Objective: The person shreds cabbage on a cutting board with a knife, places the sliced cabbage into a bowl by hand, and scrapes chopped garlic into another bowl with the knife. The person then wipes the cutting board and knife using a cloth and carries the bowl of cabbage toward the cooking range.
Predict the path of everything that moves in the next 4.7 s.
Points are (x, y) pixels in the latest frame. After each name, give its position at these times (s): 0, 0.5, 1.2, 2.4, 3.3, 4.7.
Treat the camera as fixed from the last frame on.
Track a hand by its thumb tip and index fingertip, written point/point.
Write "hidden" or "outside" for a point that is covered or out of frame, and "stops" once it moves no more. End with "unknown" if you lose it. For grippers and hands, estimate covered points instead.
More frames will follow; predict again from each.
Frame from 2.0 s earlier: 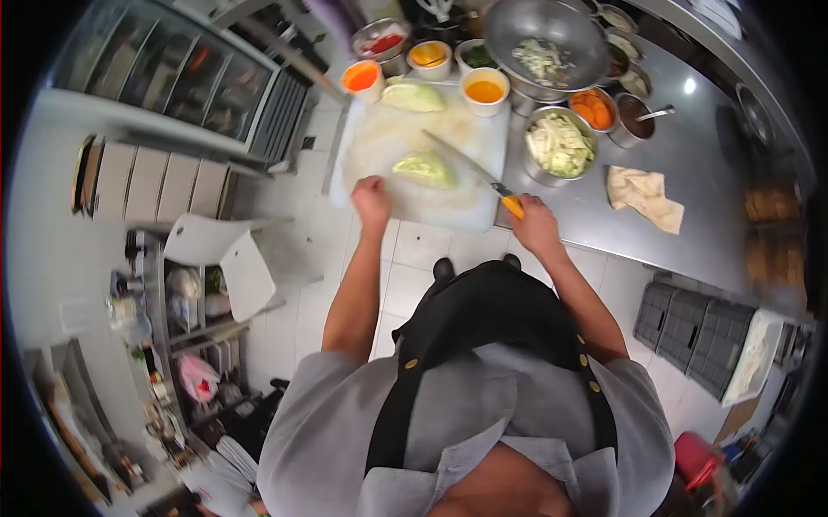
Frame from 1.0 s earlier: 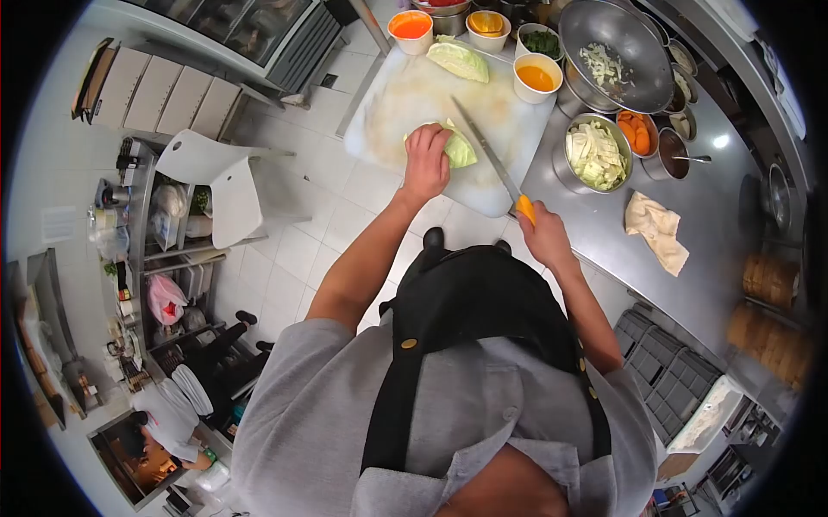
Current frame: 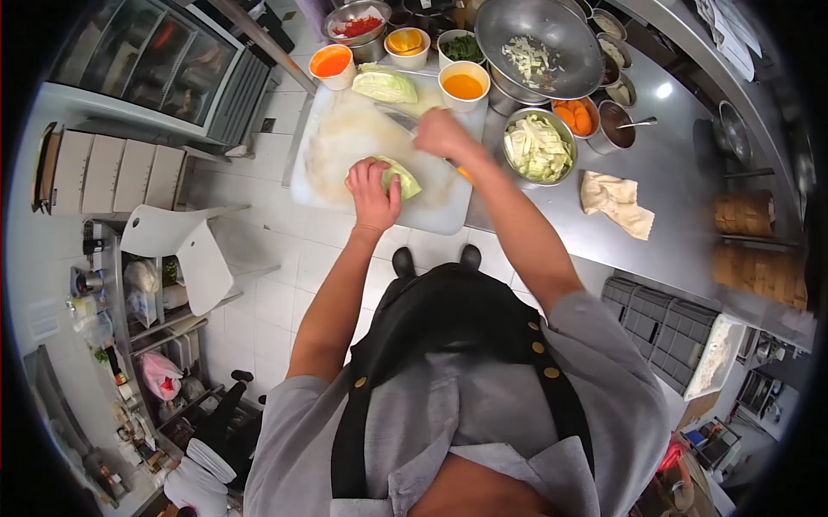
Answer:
knife with orange handle: (424, 133) (438, 153) (414, 211) (380, 188) (341, 178) (350, 215)
left hand: (397, 178)/(388, 164) (390, 175)/(385, 160) (386, 179)/(391, 160) (382, 175)/(382, 162) stops
right hand: (421, 144)/(427, 140) (487, 207)/(484, 170) (485, 259)/(494, 251) (441, 225)/(453, 215) (428, 218)/(444, 207) (447, 258)/(463, 248)

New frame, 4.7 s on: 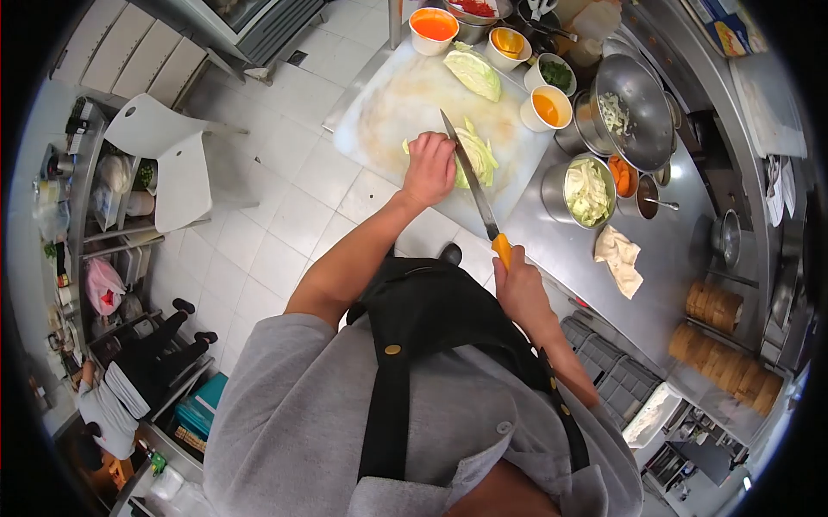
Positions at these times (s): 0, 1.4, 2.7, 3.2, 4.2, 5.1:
knife with orange handle: (481, 202) (483, 193) (460, 168) (472, 191) (477, 182) (459, 167)
left hand: (450, 158)/(454, 144) (442, 157)/(449, 141) (440, 158)/(444, 142) (439, 158)/(441, 142) (439, 159)/(436, 146) (436, 147)/(436, 143)
right hand: (494, 264)/(511, 259) (502, 251)/(517, 244) (473, 209)/(485, 201) (490, 248)/(508, 242) (496, 237)/(512, 228) (480, 213)/(494, 202)

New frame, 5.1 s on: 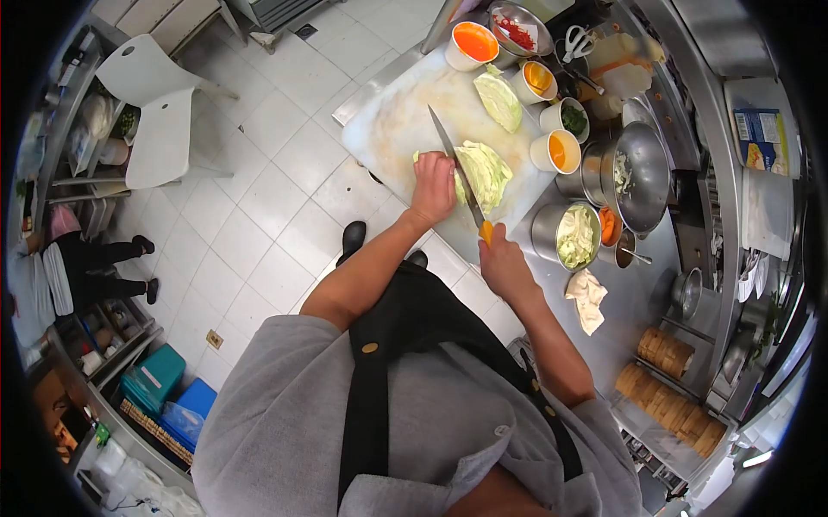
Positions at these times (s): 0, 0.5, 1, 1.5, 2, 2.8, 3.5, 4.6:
knife with orange handle: (470, 194) (480, 193) (474, 211) (451, 172) (469, 207) (448, 169) (484, 256) (516, 224)
left hand: (450, 169)/(452, 164) (444, 180)/(449, 170) (446, 178)/(446, 168) (442, 178)/(444, 169) (440, 180)/(437, 171) (441, 184)/(445, 173) (434, 208)/(433, 194) (577, 265)/(589, 255)
right hand: (481, 243)/(495, 235) (490, 248)/(506, 240) (488, 268)/(504, 261) (463, 220)/(476, 210) (484, 261)/(499, 254) (465, 217)/(479, 208) (504, 305)/(517, 301) (587, 267)/(586, 267)

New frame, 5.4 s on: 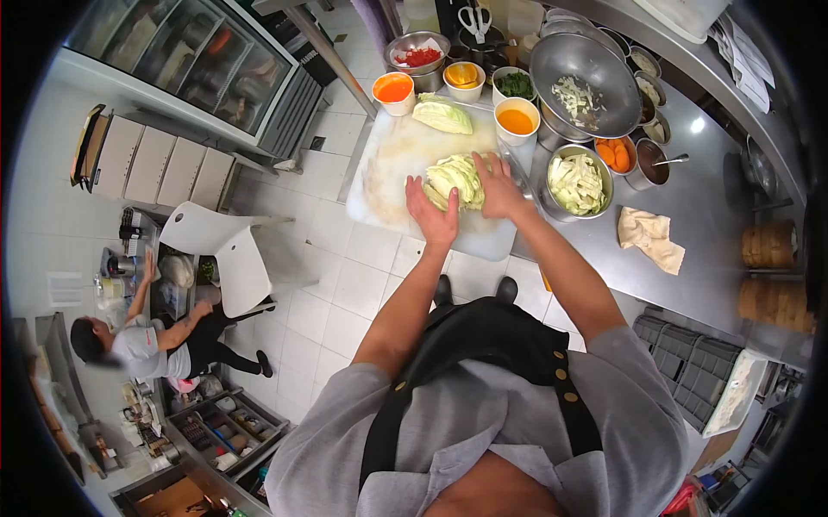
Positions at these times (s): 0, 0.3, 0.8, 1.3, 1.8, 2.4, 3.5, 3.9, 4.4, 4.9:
cabbage wedge: (454, 182) (441, 172) (479, 154) (583, 171) (590, 181) (585, 194) (596, 178) (585, 180) stops
left hand: (454, 192)/(419, 178) (453, 177)/(431, 161) (493, 160)/(478, 139) (597, 173)/(587, 155) (597, 170)/(591, 152) (585, 167)/(584, 155) (600, 173)/(603, 157) (592, 178)/(598, 161) (613, 164)/(609, 151) (609, 202)/(609, 181)
right hand: (487, 202)/(480, 155) (453, 198)/(445, 154) (478, 179)/(492, 130) (583, 206)/(595, 158) (602, 201)/(618, 172) (609, 183)/(611, 166) (616, 177)/(621, 161) (600, 173)/(601, 161) (609, 201)/(610, 186) (588, 253)/(587, 246)

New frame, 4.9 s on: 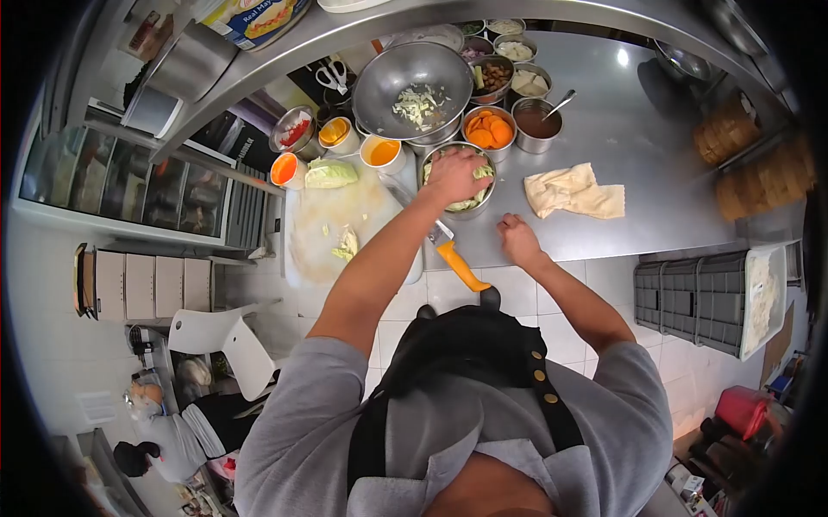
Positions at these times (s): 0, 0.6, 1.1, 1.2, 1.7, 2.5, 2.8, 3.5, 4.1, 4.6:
knife with orange handle: (433, 229) (433, 229) (433, 229) (433, 229) (433, 229) (433, 229) (433, 229) (400, 229) (359, 279) (362, 284)
large steel mixing bowl: (413, 90) (413, 90) (413, 90) (413, 90) (413, 90) (413, 90) (393, 99) (359, 320) (332, 321) (323, 321)
left hand: (489, 183)/(484, 163) (320, 249)/(311, 241) (353, 242)/(349, 235) (350, 238)/(347, 233) (463, 200)/(468, 175) (364, 140)/(363, 141) (364, 136)/(367, 136) (357, 351)/(360, 351) (340, 350)/(341, 352) (322, 350)/(322, 354)
right hand: (504, 239)/(502, 233) (507, 231)/(506, 230) (502, 237)/(501, 224) (499, 246)/(499, 227) (508, 245)/(503, 237) (438, 118)/(432, 116) (433, 211)/(433, 208) (417, 253)/(408, 237) (375, 291)/(367, 281) (373, 298)/(364, 284)

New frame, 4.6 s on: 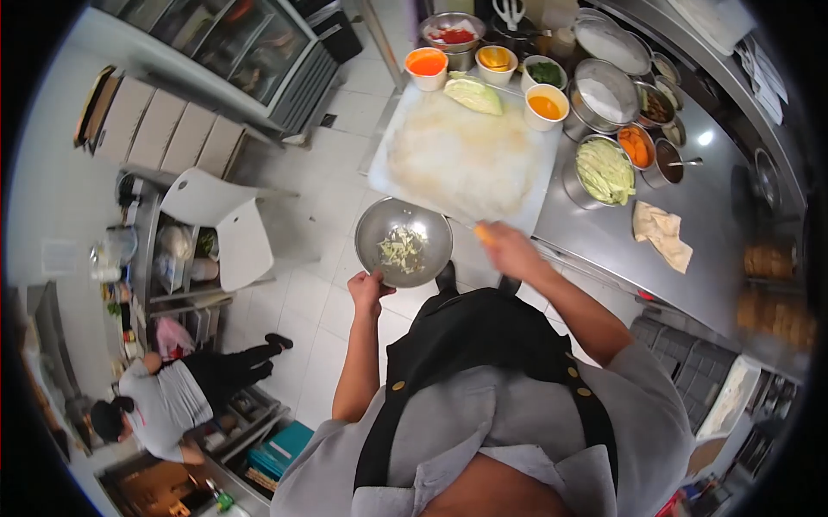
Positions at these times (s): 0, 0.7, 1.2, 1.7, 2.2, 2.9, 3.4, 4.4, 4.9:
knife with orange handle: (459, 218) (498, 192) (539, 211) (557, 291) (592, 261) (634, 407) (662, 351) (647, 337) (533, 248)
large steel mixing bowl: (404, 242) (450, 256) (480, 271) (502, 290) (602, 134) (619, 83) stops
beige cloth: (661, 234) (661, 234) (661, 234) (661, 234) (661, 234) (661, 234) (582, 241) (396, 140) (408, 326)
left hand: (381, 273)/(380, 277) (418, 279)/(418, 281) (449, 297)/(447, 299) (463, 317)/(462, 316) (543, 157)/(545, 155) (654, 215)/(656, 208) (591, 230)/(590, 214) (441, 146)/(425, 138) (390, 309)/(396, 302)
right hand: (487, 241)/(482, 222) (533, 229)/(526, 213) (572, 268)/(568, 252) (602, 331)/(594, 314) (618, 319)/(620, 301) (620, 428)/(619, 431) (647, 385)/(649, 387) (628, 382)/(633, 379) (572, 312)/(577, 298)

